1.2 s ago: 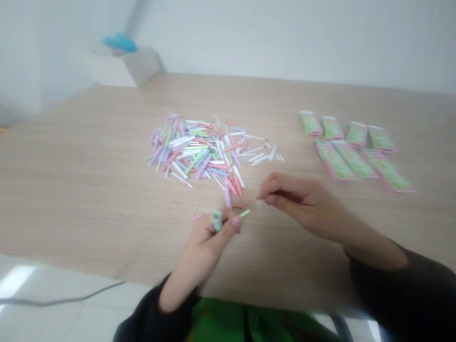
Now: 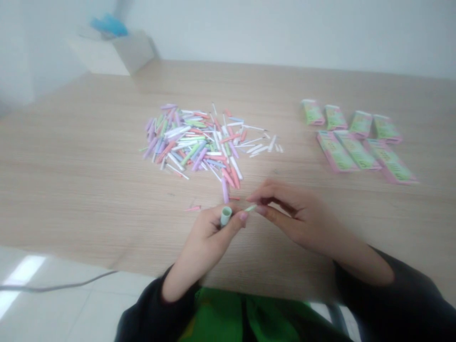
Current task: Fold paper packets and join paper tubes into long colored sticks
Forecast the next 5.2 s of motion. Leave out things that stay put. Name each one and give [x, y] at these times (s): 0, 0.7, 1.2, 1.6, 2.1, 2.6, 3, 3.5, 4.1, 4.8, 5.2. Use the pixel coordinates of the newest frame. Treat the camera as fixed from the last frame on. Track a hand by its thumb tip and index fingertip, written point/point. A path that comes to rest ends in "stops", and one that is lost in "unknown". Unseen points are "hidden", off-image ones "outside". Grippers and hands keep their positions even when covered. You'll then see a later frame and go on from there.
teal-green pen barrel: [226, 216] [221, 212] [234, 208] [251, 220] [251, 219] [248, 207] [231, 203] [164, 195] [153, 198] [142, 191] [151, 190]
small green pen plunger: [250, 208] [267, 193] [282, 181] [258, 197] hidden hidden hidden hidden hidden hidden hidden
white pen refill: [178, 172] [178, 172] [178, 172] [178, 172] [178, 172] [178, 172] [178, 172] [178, 172] [178, 172] [168, 164] [169, 160]
left hand: [246, 212]/[238, 232] [258, 222]/[246, 235] [244, 206]/[252, 207] [263, 227]/[270, 233] [258, 226]/[258, 242] [256, 214]/[261, 230] [238, 202]/[249, 216] [176, 197]/[181, 209] [160, 198]/[169, 209] [150, 190]/[156, 200] [158, 189]/[164, 198]
right hand: [258, 206]/[248, 208] [249, 226]/[224, 221] [274, 184]/[269, 179] [265, 187]/[251, 192] [256, 209]/[237, 212] [267, 203]/[252, 192] [269, 195]/[260, 187] [253, 181]/[243, 182] [201, 157]/[197, 161] [174, 163]/[174, 164] [176, 155]/[183, 159]

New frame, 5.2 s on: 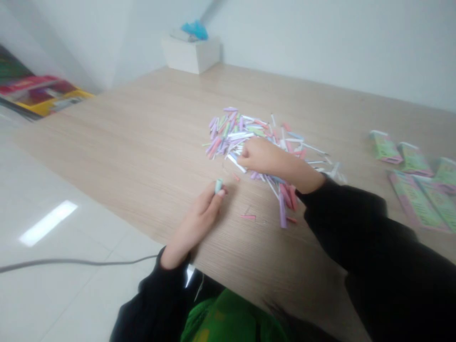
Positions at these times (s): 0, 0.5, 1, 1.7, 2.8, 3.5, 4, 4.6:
teal-green pen barrel: [218, 188] [248, 201] [274, 213] [294, 228] hidden hidden hidden hidden
white pen refill: [237, 163] [290, 160] [312, 204] [329, 222] [208, 203] [293, 234] [297, 237] [265, 219]
left hand: [225, 189]/[226, 199] [253, 203]/[255, 212] [282, 221]/[284, 224] [304, 236]/[303, 240] [208, 213]/[202, 235] [286, 241]/[268, 261] [290, 244]/[271, 262] [260, 226]/[250, 244]
right hand: [241, 160]/[247, 166] [278, 156]/[281, 165] [299, 200]/[299, 211] [328, 225]/[321, 240] [229, 193]/[227, 201] [339, 215]/[335, 217] [318, 225]/[317, 231] [301, 170]/[292, 171]

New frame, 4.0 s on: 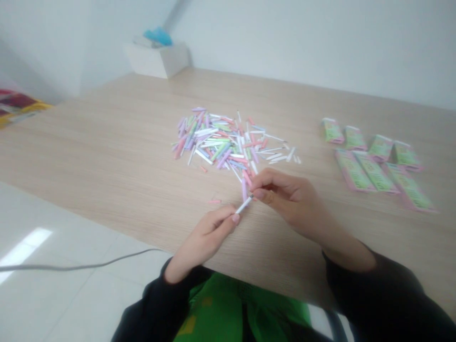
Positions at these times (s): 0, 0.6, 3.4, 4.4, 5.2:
white pen refill: [243, 206] [221, 198] [182, 184] [240, 200] [270, 219]
light green pen grip section: hidden hidden [214, 87] [280, 160] [295, 202]
left hand: [241, 214]/[227, 232] [218, 204]/[212, 222] [182, 184]/[182, 207] [237, 207]/[230, 227] [271, 232]/[281, 229]
right hand: [251, 190]/[252, 197] [256, 155]/[249, 157] [218, 95]/[212, 84] [272, 163]/[273, 164] [287, 204]/[288, 203]

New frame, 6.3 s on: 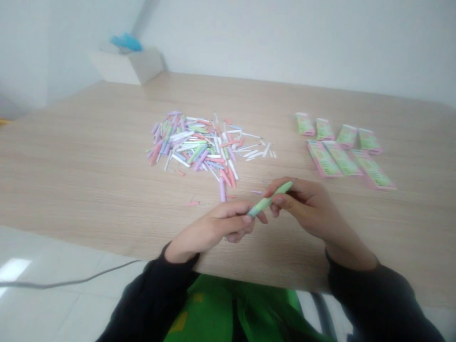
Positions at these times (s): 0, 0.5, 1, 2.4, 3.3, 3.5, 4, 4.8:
teal-green pen barrel: [249, 216] [251, 207] [262, 200] [254, 200] [256, 195] [254, 199] [248, 208] [242, 206]
light green pen grip section: [273, 198] [283, 196] [293, 184] [284, 182] [277, 183] [275, 181] [273, 188] [273, 177]
left hand: [258, 216]/[265, 224] [265, 212]/[265, 214] [274, 204]/[269, 214] [262, 200]/[275, 200] [263, 188]/[278, 176] [262, 193]/[275, 185] [262, 214]/[267, 211] [256, 190]/[258, 210]
right hand: [269, 196]/[267, 200] [282, 198]/[271, 202] [287, 187]/[280, 190] [276, 183]/[267, 190] [265, 186]/[254, 189] [260, 189]/[248, 187] [261, 189]/[260, 184] [269, 174]/[271, 172]

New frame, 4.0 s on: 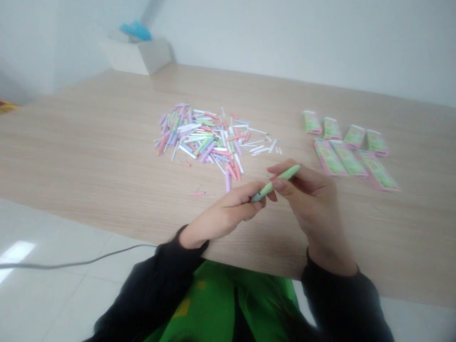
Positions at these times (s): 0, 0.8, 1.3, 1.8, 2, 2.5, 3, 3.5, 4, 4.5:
teal-green pen barrel: [256, 198] [250, 195] [260, 182] [269, 178] [269, 177] [256, 181] [243, 185] [246, 183] [259, 183] [268, 189]
light green pen grip section: [281, 179] [283, 168] [296, 151] [294, 161] [296, 164] [285, 160] [256, 143] [237, 148] [245, 161] [244, 172]
left hand: [269, 204]/[274, 202] [265, 180]/[265, 200] [283, 166]/[282, 183] [280, 175]/[277, 193] [280, 179]/[291, 165] [277, 173]/[290, 164] [261, 151]/[256, 168] [245, 156]/[247, 165] [255, 172]/[260, 179] [254, 171]/[255, 181]
right hand: [270, 179]/[270, 174] [279, 165]/[281, 163] [292, 149]/[294, 149] [285, 163]/[284, 159] [282, 166]/[284, 163] [271, 165]/[273, 168] [264, 174]/[266, 179] [246, 194]/[243, 179] [255, 183]/[251, 175] [258, 186]/[252, 181]

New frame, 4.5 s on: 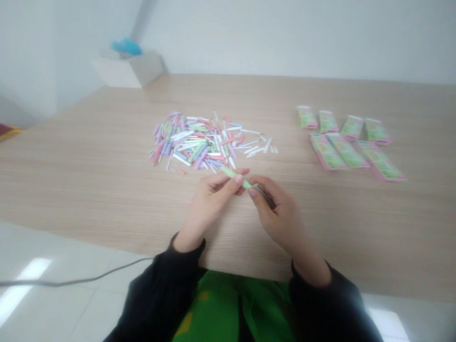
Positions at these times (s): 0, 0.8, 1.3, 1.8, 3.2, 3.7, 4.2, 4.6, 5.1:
teal-green pen barrel: [261, 193] [261, 195] [262, 201] [257, 196] [257, 201] [257, 200] [256, 201] [256, 207] [253, 208]
light green pen grip section: [235, 177] [233, 180] [233, 180] [232, 183] [230, 187] [229, 185] [228, 185] [227, 186] [224, 187]
left hand: [243, 176]/[247, 185] [242, 181]/[245, 181] [242, 183]/[244, 181] [238, 186]/[242, 180] [237, 189]/[240, 182] [235, 188]/[238, 183] [235, 188]/[238, 182] [236, 190]/[239, 190] [233, 188]/[237, 189]
right hand: [250, 190]/[244, 185] [256, 198]/[247, 190] [252, 202]/[258, 203] [254, 196]/[249, 203] [251, 197]/[248, 209] [248, 199]/[247, 207] [248, 201]/[249, 204] [246, 208]/[242, 209] [242, 204]/[231, 203]

